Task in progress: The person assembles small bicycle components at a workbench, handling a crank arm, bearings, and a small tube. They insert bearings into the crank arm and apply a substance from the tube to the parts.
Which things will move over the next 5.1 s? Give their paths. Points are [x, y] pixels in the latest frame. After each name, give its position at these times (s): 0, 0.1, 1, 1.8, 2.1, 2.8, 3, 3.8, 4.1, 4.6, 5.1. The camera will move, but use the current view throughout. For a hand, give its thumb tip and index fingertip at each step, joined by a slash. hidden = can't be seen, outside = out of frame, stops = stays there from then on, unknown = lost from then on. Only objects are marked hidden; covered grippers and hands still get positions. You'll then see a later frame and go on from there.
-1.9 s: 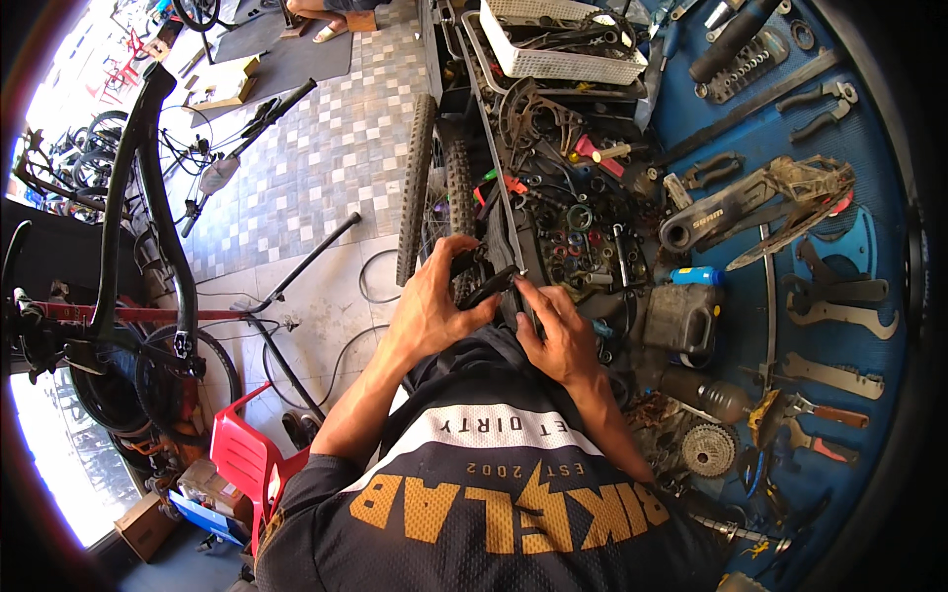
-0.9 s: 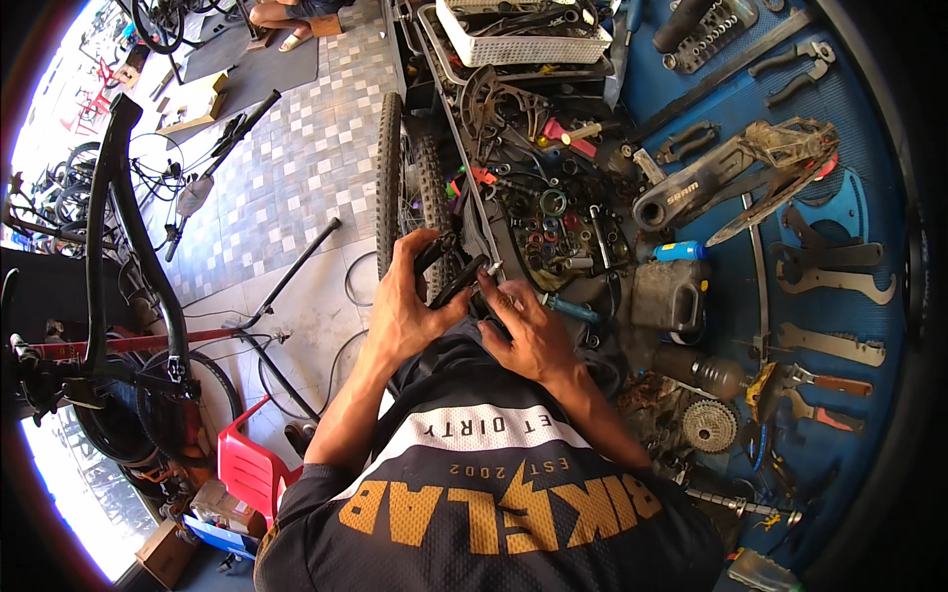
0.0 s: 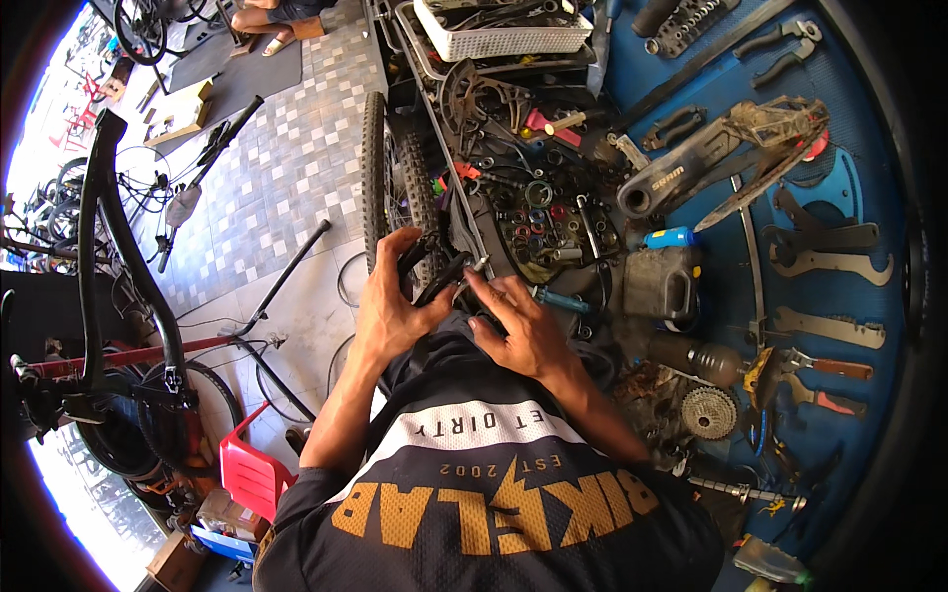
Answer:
black crank arm piece: [432, 271] [432, 270] [470, 263] [624, 336] [616, 343] [629, 334] [637, 335] stops
left hand: [447, 290]/[413, 230] [446, 291]/[413, 231] [475, 286]/[440, 235] [510, 300]/[505, 297] [492, 268]/[489, 287] [473, 264]/[472, 271] [466, 267]/[464, 274] [436, 271]/[436, 278] stops
right hand: [475, 322]/[466, 273] [476, 322]/[467, 274] [483, 319]/[513, 256] [608, 364]/[611, 348] [612, 367]/[615, 359] [628, 348]/[644, 344] [575, 297]/[584, 289] [528, 265]/[534, 252] [532, 276]/[537, 267] [532, 274]/[536, 267] [563, 259]/[567, 251]

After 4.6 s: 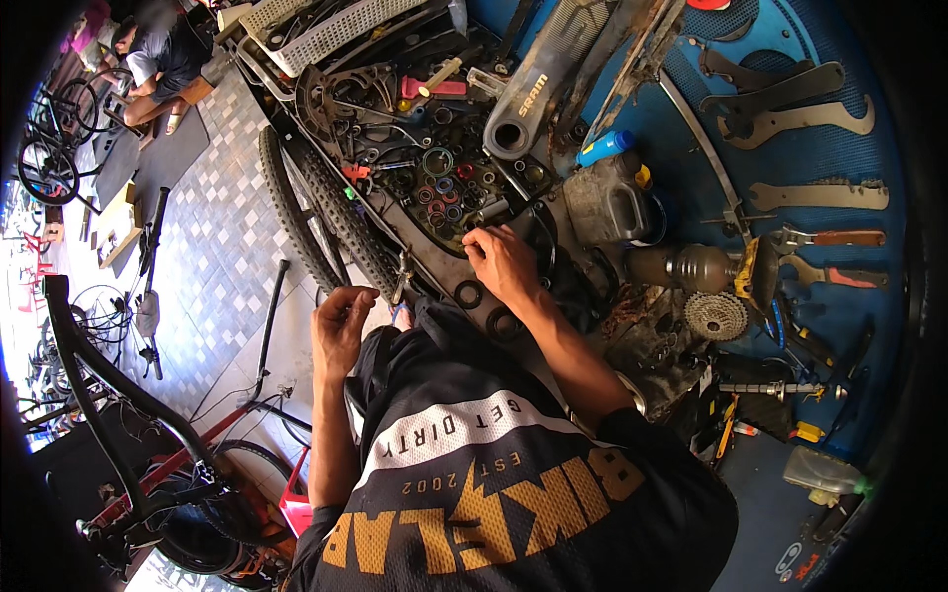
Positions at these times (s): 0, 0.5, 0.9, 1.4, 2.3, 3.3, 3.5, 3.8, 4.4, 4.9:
small metal ring bearing: hidden hidden hidden hidden hidden [500, 179] [502, 176] [520, 171] [470, 222] [459, 235]
left hand: [367, 294]/[373, 298] [367, 294]/[372, 297] [366, 291]/[371, 293] [368, 291]/[373, 292] [362, 291]/[367, 293] [362, 292]/[365, 293] [363, 292]/[369, 292] [383, 274]/[385, 274] [450, 224]/[461, 219] [437, 237]/[448, 232]
right hand: [470, 248]/[471, 239] [495, 221]/[496, 210] [456, 195]/[464, 189] [463, 244]/[470, 241] [498, 190]/[499, 173] [505, 189]/[500, 171] [505, 187]/[502, 168] [514, 175]/[516, 156] [477, 239]/[472, 205] [466, 255]/[463, 214]

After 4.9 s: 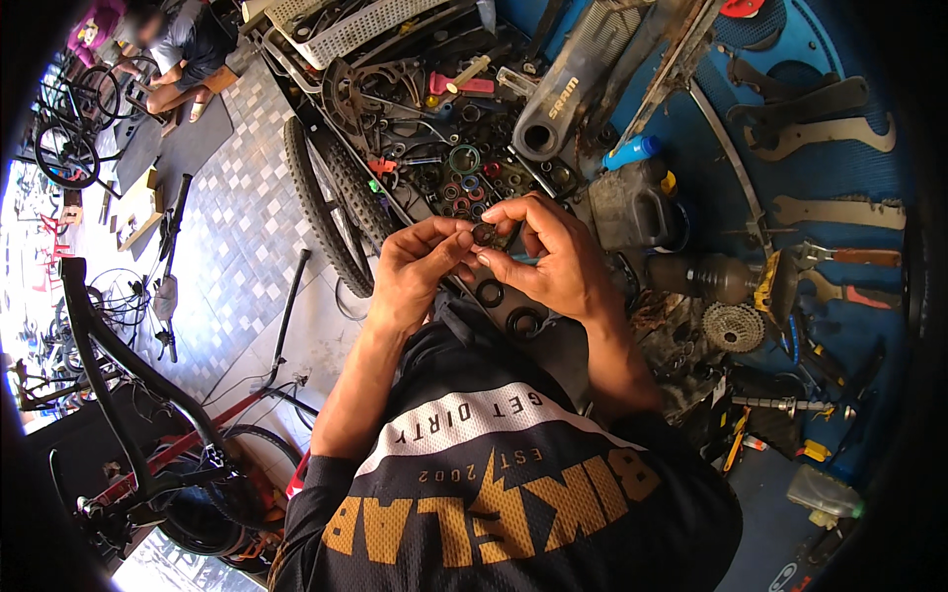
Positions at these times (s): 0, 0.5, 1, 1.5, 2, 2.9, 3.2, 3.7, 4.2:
small metal ring bearing: [484, 234] [481, 239] [479, 241] [478, 244] [478, 246] [475, 242] [475, 240] [469, 240] [466, 248]
left hand: [462, 235]/[473, 230] [459, 241]/[472, 234] [461, 243]/[470, 234] [456, 243]/[469, 234] [458, 249]/[468, 237] [458, 253]/[464, 238] [458, 252]/[466, 236] [454, 245]/[463, 231] [446, 254]/[458, 243]
right hand: [491, 254]/[489, 213] [497, 241]/[496, 234] [490, 242]/[493, 242] [489, 246]/[494, 246] [489, 252]/[493, 248] [482, 258]/[493, 239] [483, 258]/[495, 240] [477, 256]/[484, 235] [489, 271]/[480, 254]

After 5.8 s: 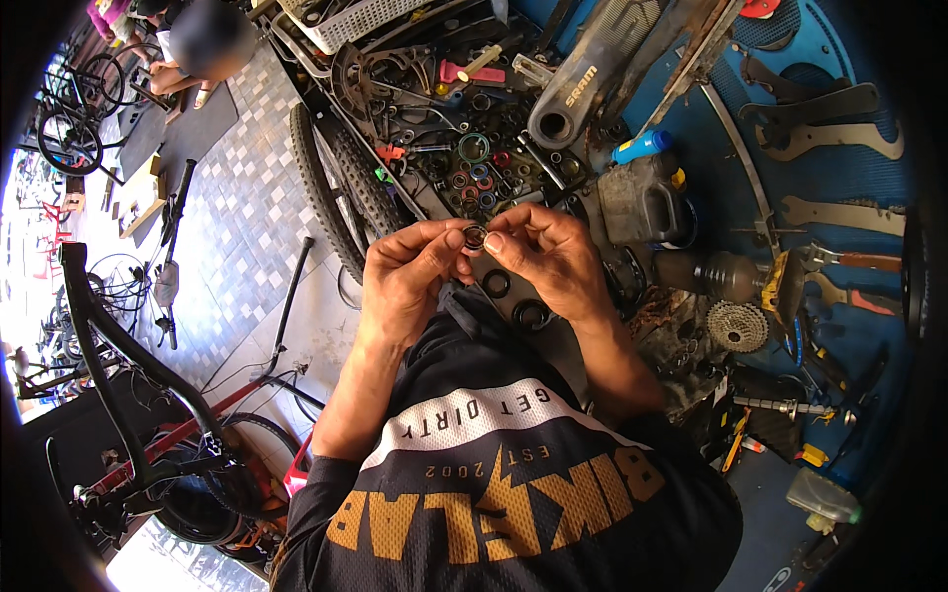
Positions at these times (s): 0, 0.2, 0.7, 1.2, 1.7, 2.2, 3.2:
small metal ring bearing: [474, 237] [477, 230] [479, 223] [461, 222] [432, 221] [422, 234] [443, 228]
left hand: [450, 236]/[467, 224] [451, 229]/[470, 217] [454, 235]/[469, 214] [440, 224]/[453, 210] [416, 218]/[429, 211] [409, 229]/[418, 225] [427, 222]/[437, 221]
right hand: [488, 243]/[486, 240] [489, 231]/[486, 233] [495, 227]/[490, 222] [480, 246]/[479, 224] [594, 220]/[595, 209] [596, 221]/[600, 219] [606, 257]/[613, 285]

